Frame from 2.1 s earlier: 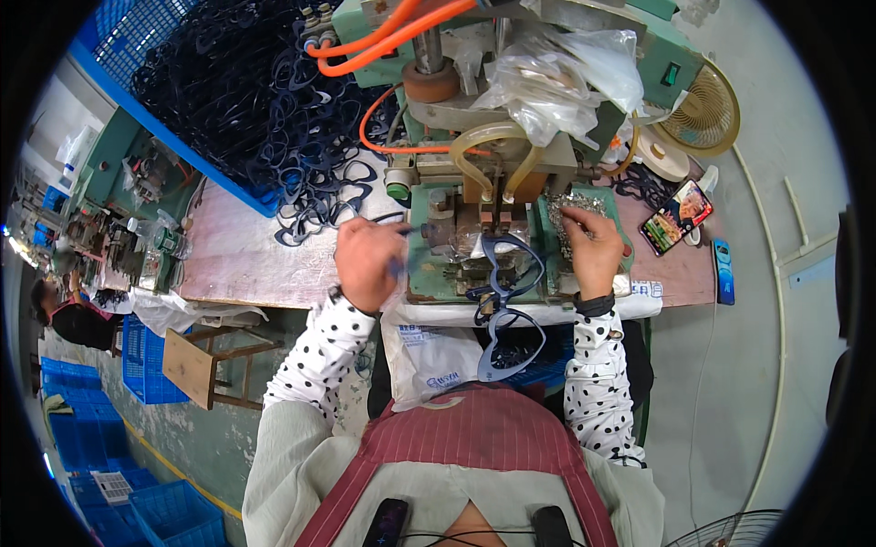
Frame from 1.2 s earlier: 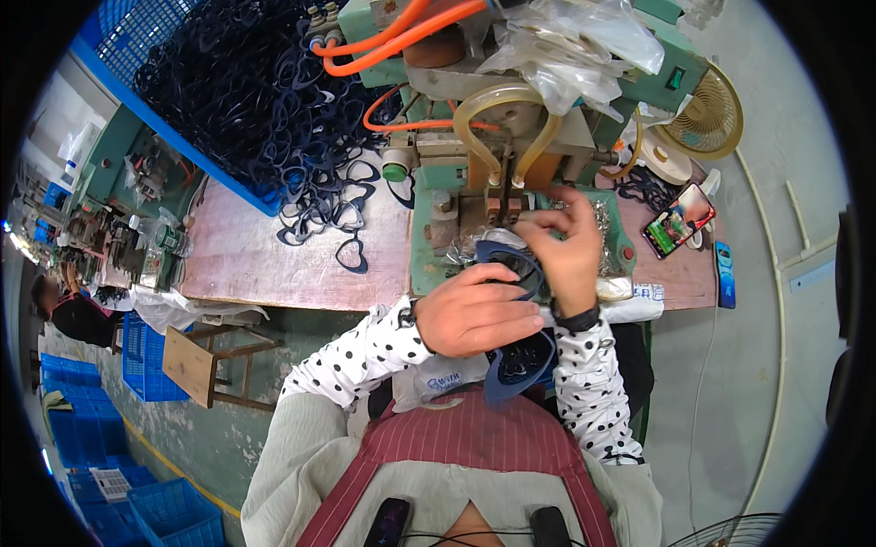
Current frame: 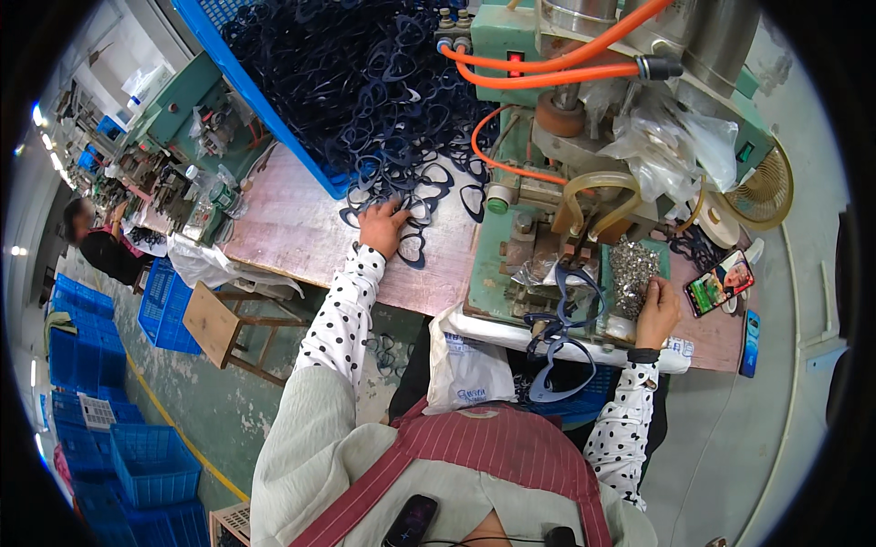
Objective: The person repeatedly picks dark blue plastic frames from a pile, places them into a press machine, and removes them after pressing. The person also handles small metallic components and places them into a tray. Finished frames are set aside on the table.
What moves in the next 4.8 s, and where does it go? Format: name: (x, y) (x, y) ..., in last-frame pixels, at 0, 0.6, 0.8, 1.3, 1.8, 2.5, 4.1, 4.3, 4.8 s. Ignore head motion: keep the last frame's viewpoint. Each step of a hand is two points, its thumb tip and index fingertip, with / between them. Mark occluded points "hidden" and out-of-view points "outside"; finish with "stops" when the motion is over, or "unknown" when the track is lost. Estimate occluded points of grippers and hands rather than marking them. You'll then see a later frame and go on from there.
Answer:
dark blue heart-shaped glasses frame: (408, 235) (483, 269) (534, 306) (551, 359) (556, 339) (560, 337) hidden hidden hidden
dark blue heart-shaped glasses frame: hidden hidden hidden hidden hidden (400, 222) (564, 334) stops
left hand: (402, 225)/(408, 213) (492, 271)/(504, 256) (558, 321)/(578, 309) (561, 357)/(585, 356) (555, 344)/(587, 339) (412, 226)/(397, 229) (560, 347)/(591, 344) (559, 346)/(590, 342) (516, 313)/(525, 294)
right hand: (654, 284)/(655, 279) (625, 271)/(627, 261) (592, 278)/(594, 263) (577, 262)/(605, 235) (643, 285)/(657, 276) (650, 282)/(652, 281) (637, 269)/(654, 253) (647, 294)/(658, 284) (645, 288)/(646, 288)

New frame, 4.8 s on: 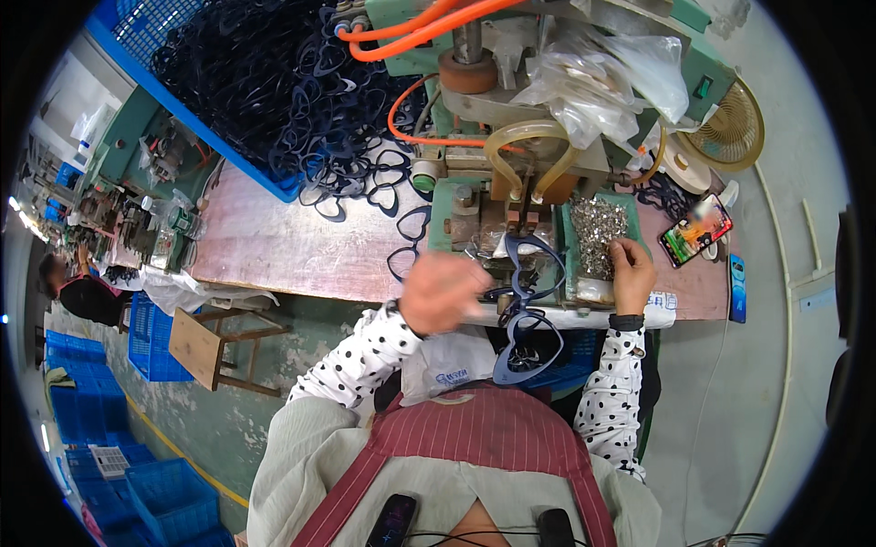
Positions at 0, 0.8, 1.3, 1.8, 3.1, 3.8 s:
dark blue heart-shaped glasses frame: (408, 243) (412, 231) (509, 294) (531, 315) (527, 308) (527, 308)
left hand: (475, 291)/(480, 270) (405, 233)/(413, 212) (531, 313)/(554, 295) (527, 328)/(555, 323) (322, 133)/(309, 132) (393, 198)/(375, 189)
right hand: (616, 245)/(617, 244) (606, 236)/(605, 228) (539, 246)/(550, 223) (551, 225)/(576, 199) (630, 252)/(633, 255) (607, 238)/(609, 231)

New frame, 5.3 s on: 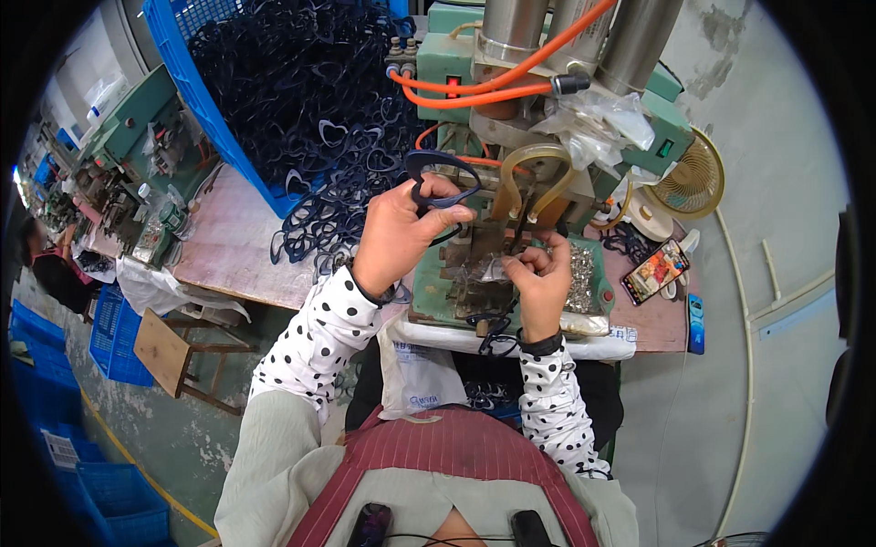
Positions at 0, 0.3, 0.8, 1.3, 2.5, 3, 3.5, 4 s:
dark blue heart-shaped glasses frame: (441, 191) (474, 302) (499, 326) (504, 327) (502, 329) (502, 329) hidden hidden
dark blue heart-shaped glasses frame: hidden hidden hidden hidden (336, 261) (396, 263) (504, 327) (510, 319)
left hand: (458, 210)/(450, 204) (485, 298)/(501, 294) (500, 294)/(530, 309) (501, 291)/(536, 302) (344, 233)/(336, 236) (399, 248)/(402, 233) (498, 337)/(522, 323) (501, 329)/(529, 316)
right hand: (505, 259)/(533, 236) (510, 257)/(538, 233) (585, 266)/(598, 257) (568, 288)/(579, 281) (575, 274)/(578, 272) (507, 267)/(522, 247) (578, 273)/(594, 261) (576, 279)/(581, 279)

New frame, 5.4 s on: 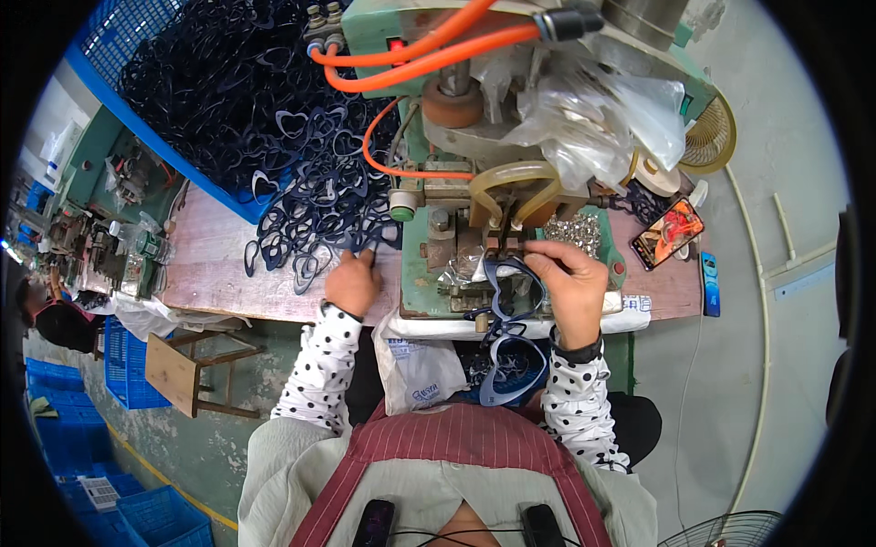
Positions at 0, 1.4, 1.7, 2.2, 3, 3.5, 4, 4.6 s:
dark blue heart-shaped glasses frame: (363, 257) (516, 325) (514, 323) (510, 326) (508, 327) (508, 327) hidden hidden
dark blue heart-shaped glasses frame: hidden hidden hidden hidden hidden (352, 211) (476, 333) (511, 327)
left hand: (371, 267)/(367, 261) (510, 332)/(542, 320) (511, 326)/(541, 314) (512, 321)/(543, 310) (379, 217)/(367, 215) (364, 205)/(352, 209) (476, 337)/(500, 321) (510, 341)/(535, 320)
right hand: (531, 259)/(530, 246) (583, 217)/(597, 199) (598, 237)/(608, 226) (573, 244)/(581, 242) (597, 252)/(597, 244) (520, 265)/(519, 253) (517, 248)/(546, 210) (576, 259)/(582, 254)

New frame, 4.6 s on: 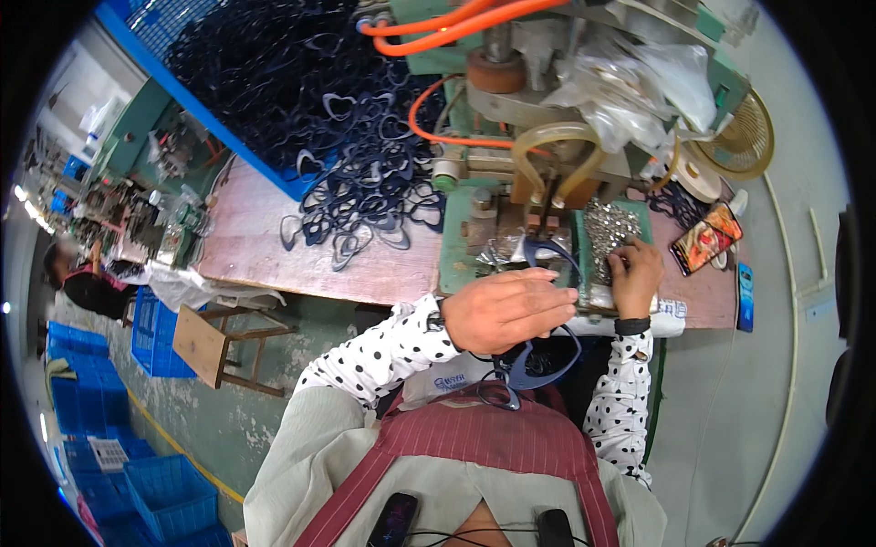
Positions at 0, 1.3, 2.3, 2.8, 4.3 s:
dark blue heart-shaped glasses frame: hidden (367, 225) (302, 203) (492, 311) (530, 313)
dark blue heart-shaped glasses frame: hidden hidden (305, 208) (469, 357) (517, 348)
left hand: (542, 328)/(568, 307) (377, 248)/(387, 221) (283, 191)/(298, 166) (486, 367)/(504, 366) (522, 349)/(531, 343)
right hand: (613, 257)/(620, 253) (589, 245)/(587, 230) (693, 256)/(719, 262) (724, 260)/(714, 255) (630, 248)/(635, 240)

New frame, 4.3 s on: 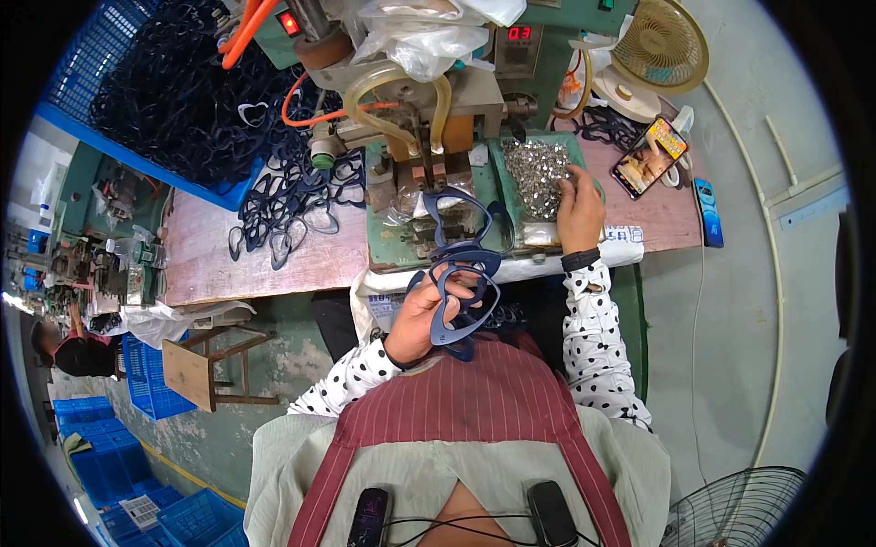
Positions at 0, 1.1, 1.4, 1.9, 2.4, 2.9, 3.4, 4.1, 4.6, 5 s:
dark blue heart-shaped glasses frame: (454, 304) (442, 297) (481, 358) (393, 396) (410, 323) (451, 278) (463, 261) stops
dark blue heart-shaped glasses frame: hidden hidden hidden hidden (417, 365) (466, 298) (483, 298) (476, 302) (394, 298) (395, 265)
left hand: (458, 303)/(469, 296) (417, 258)/(453, 250) (492, 347)/(515, 361) (392, 397)/(401, 399) (433, 328)/(399, 312) (468, 317)/(490, 279) (479, 320)/(491, 280) (475, 318)/(489, 279) (429, 326)/(421, 294) (414, 286)/(436, 284)
right hand: (566, 181)/(569, 172) (446, 186)/(470, 150) (450, 184)/(469, 139) (549, 205)/(551, 189) (501, 250)/(493, 236) (476, 247)/(470, 256) (557, 187)/(550, 191) (547, 191)/(554, 186) (560, 188)/(562, 180) (557, 186)/(556, 180)

